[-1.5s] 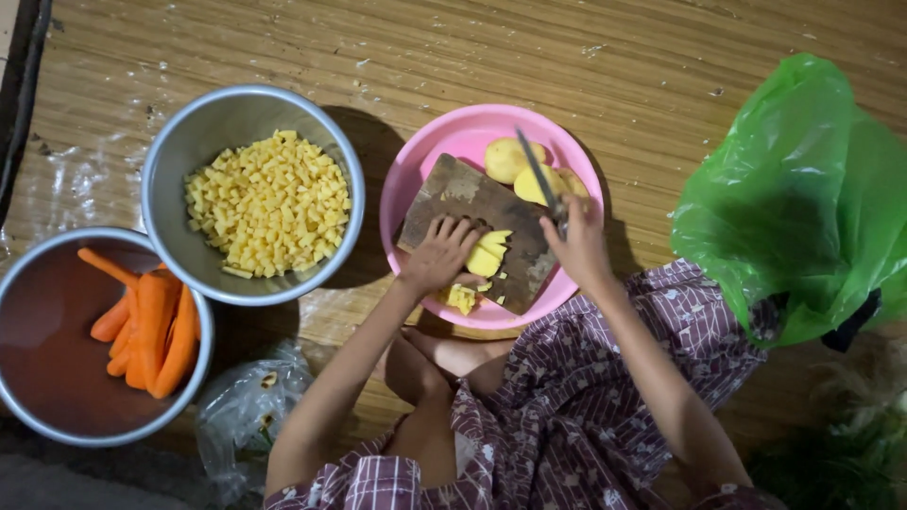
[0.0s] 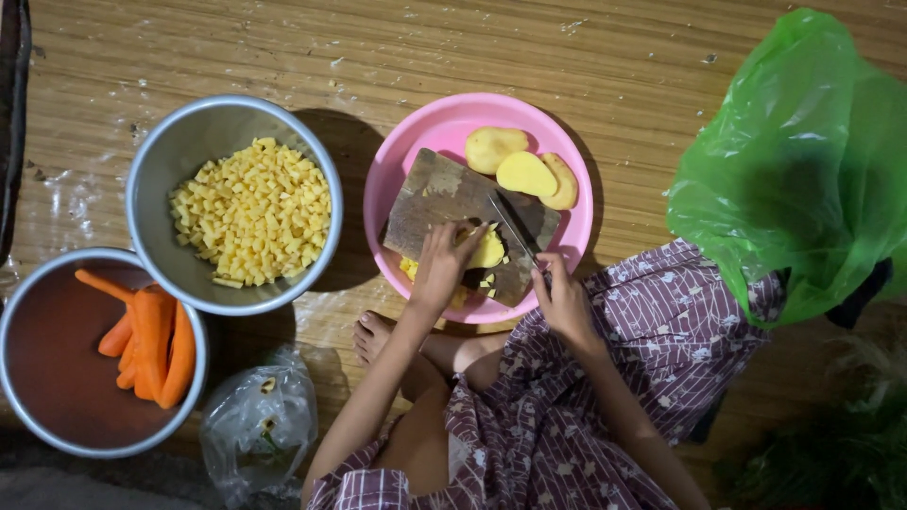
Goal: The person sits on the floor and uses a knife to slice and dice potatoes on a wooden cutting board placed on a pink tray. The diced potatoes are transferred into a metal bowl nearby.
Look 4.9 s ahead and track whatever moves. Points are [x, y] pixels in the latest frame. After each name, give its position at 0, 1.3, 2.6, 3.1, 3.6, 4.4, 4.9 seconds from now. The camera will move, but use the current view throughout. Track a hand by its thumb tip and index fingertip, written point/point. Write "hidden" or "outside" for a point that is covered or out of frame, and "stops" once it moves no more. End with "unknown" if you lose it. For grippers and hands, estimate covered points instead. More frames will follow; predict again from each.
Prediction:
kitchen knife: [517, 237] [506, 259] [512, 250] [504, 254] [499, 248] [542, 282] [583, 307]
sliced potato pieces: [485, 249] [491, 245] [488, 252] [492, 251] [494, 252] [487, 369] [487, 369]
left hand: [476, 252]/[487, 232] [500, 271]/[477, 230] [506, 273]/[474, 237] [496, 263]/[477, 256] [501, 267]/[480, 243] outside outside
right hand: [530, 278]/[535, 261] [513, 314]/[517, 292] [534, 298]/[529, 273] [517, 307]/[518, 291] [514, 310]/[514, 281] [564, 326]/[557, 301] [647, 365]/[645, 332]

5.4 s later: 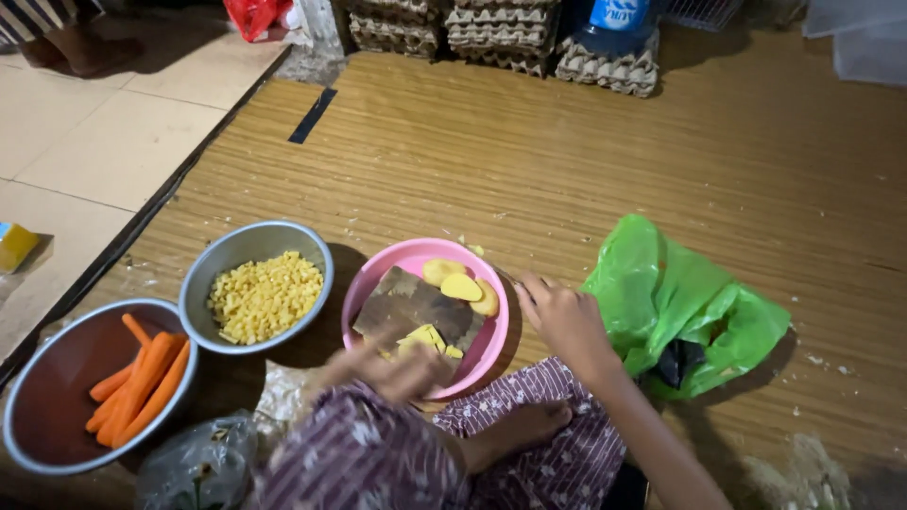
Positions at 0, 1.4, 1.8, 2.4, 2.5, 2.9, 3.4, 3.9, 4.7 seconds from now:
kitchen knife: [507, 278] [481, 342] [492, 351] [450, 338] [448, 338] [443, 336] [448, 328] [450, 323] [441, 325]
sliced potato pieces: [424, 341] [424, 341] [424, 341] [442, 332] [442, 331] [441, 332] [434, 326] [430, 312] [437, 308]
left hand: [438, 306]/[441, 311] [330, 293]/[316, 273] [404, 318]/[392, 300] [455, 371]/[436, 343] [454, 371]/[437, 344] [453, 373]/[438, 348] [452, 370]/[434, 339] [443, 363]/[433, 331] [441, 356]/[437, 353]
right hand: [520, 296]/[521, 286] [509, 368]/[504, 352] [501, 381]/[506, 371] [455, 400]/[458, 365] [452, 406]/[458, 368] [446, 384]/[449, 373] [452, 368]/[461, 353] [453, 366]/[461, 349] [449, 366]/[450, 356]

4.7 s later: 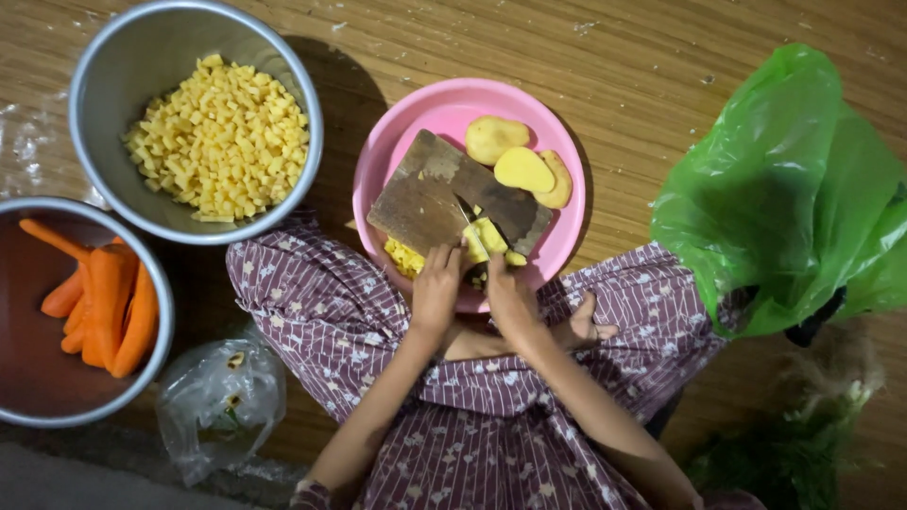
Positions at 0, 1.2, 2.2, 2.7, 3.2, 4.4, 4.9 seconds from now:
sliced potato pieces: [483, 239] [482, 246] [488, 232] [473, 229] [488, 228] [490, 234] [498, 224]
left hand: [470, 266]/[464, 259] [474, 272]/[455, 258] [470, 265]/[457, 252] [473, 262]/[456, 250] [470, 257]/[454, 242] [476, 263]/[454, 248] [477, 259]/[462, 250]
right hand: [487, 294]/[487, 275] [501, 298]/[494, 271] [474, 267]/[487, 282] [490, 271]/[490, 248] [488, 307]/[496, 266] [496, 300]/[500, 266] [487, 279]/[492, 268]

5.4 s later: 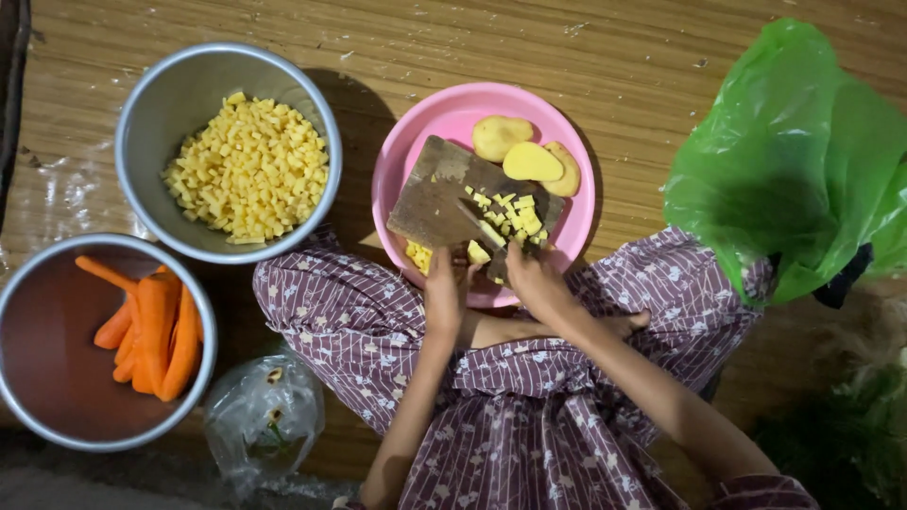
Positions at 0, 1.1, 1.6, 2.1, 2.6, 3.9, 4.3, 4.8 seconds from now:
kitchen knife: [489, 229] [470, 226] [508, 238] [564, 229] [579, 239] [567, 226] [566, 215] [591, 220]
sliced potato pieces: [505, 227] [502, 224] [497, 227] [504, 225] [515, 219] [525, 256] [533, 235] [532, 227]
left hand: [480, 269]/[458, 258] [480, 261]/[475, 258] [482, 256]/[475, 253] [510, 226]/[496, 202] [537, 239]/[528, 206] [495, 259]/[498, 232] [519, 255]/[503, 223] [537, 254]/[522, 221]
right hand: [511, 274]/[507, 255] [497, 268]/[491, 265] [510, 269]/[519, 255] [548, 262]/[554, 249] [554, 264]/[557, 260] [548, 269]/[557, 260] [546, 260]/[562, 249] [573, 264]/[575, 252]

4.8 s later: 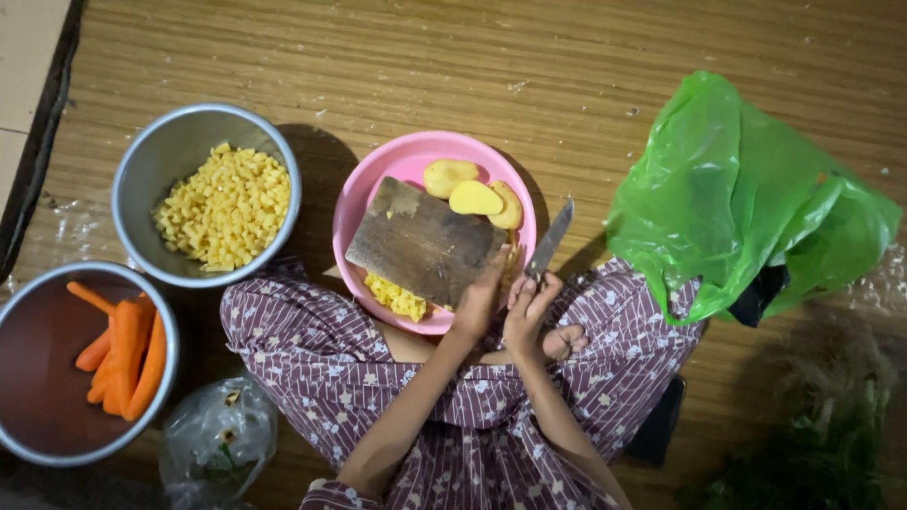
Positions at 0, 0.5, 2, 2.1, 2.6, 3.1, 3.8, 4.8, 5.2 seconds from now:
kitchen knife: [548, 242] [546, 243] [438, 232] [441, 233] [432, 231] [432, 233] [419, 229] [418, 244] [415, 232]
peeled potato half with flat cut face: [476, 198] [483, 192] [406, 240] [405, 240] [410, 233] [409, 233] [410, 233] [426, 242] [425, 234]
left hand: [501, 273]/[486, 244] [474, 204]/[473, 187] [432, 257]/[414, 233] [431, 258]/[412, 235] [434, 256]/[424, 242] [431, 253]/[417, 238] [433, 257]/[416, 242] [428, 254]/[422, 252] [426, 248]/[420, 251]
right hand: [534, 282]/[537, 271] [527, 285]/[531, 275] [450, 267]/[450, 254] [452, 271]/[460, 258] [453, 277]/[456, 260] [456, 272]/[457, 255] [441, 265]/[447, 248] [443, 289]/[443, 272] [430, 267]/[442, 259]

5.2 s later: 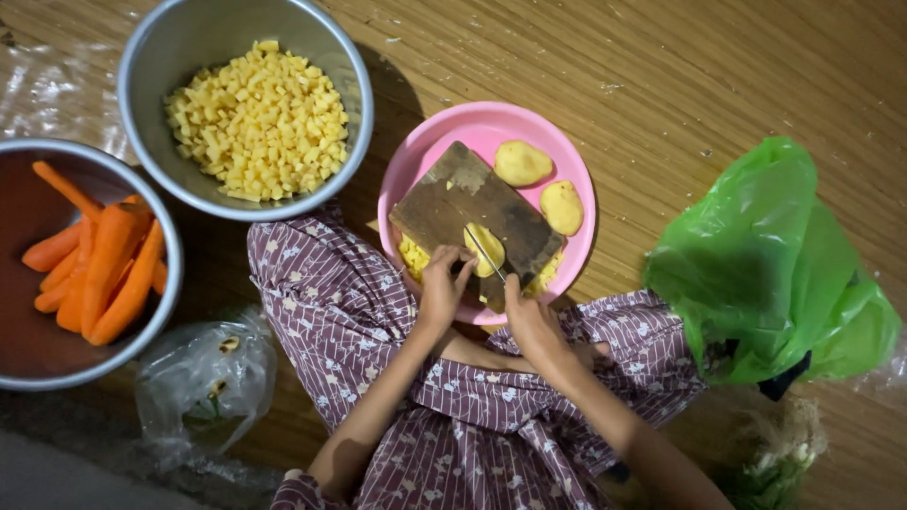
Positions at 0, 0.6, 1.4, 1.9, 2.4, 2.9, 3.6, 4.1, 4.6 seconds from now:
kitchen knife: [488, 256] [481, 243] [480, 246] [526, 242] [510, 253] [492, 256] [527, 254] [575, 270] [578, 284]
peeled potato half with flat cut face: [483, 249] [487, 249] [493, 246] [493, 251] [491, 250] [497, 250] [496, 251] [504, 260] [500, 265]
left hand: [477, 263]/[471, 264] [479, 262]/[472, 263] [486, 273]/[480, 273] [476, 273]/[474, 264] [466, 240]/[457, 230] [491, 271]/[488, 265] [488, 271]/[483, 269] [515, 296]/[501, 238] [489, 289]/[502, 252]
right hand: [502, 306]/[506, 291] [494, 290]/[499, 267] [495, 305]/[501, 283] [520, 290]/[532, 275] [512, 293]/[520, 280] [499, 294]/[506, 280] [529, 300]/[538, 286] [573, 317]/[581, 310] [584, 328]/[593, 296]

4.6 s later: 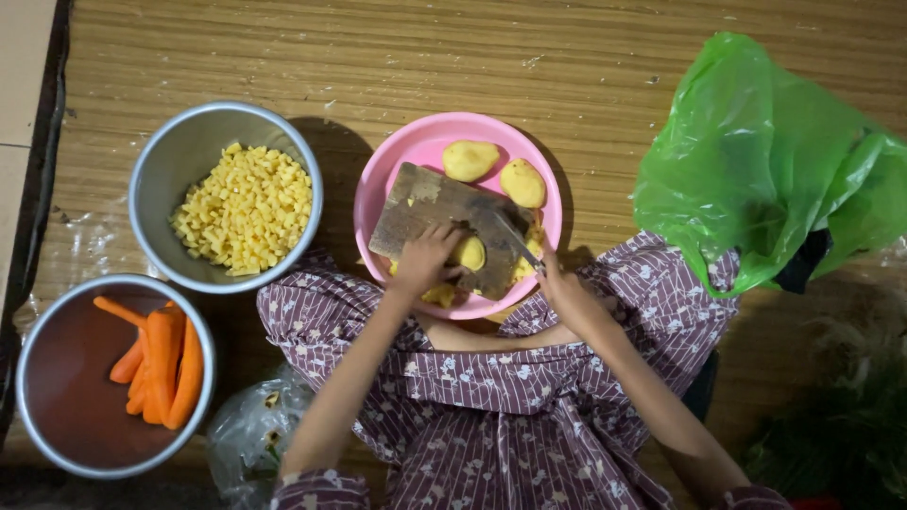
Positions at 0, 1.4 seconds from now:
kitchen knife: [520, 242] [487, 242]
left hand: [462, 278]/[460, 241] [472, 256]/[457, 251]
right hand: [538, 280]/[540, 248] [516, 279]/[516, 271]

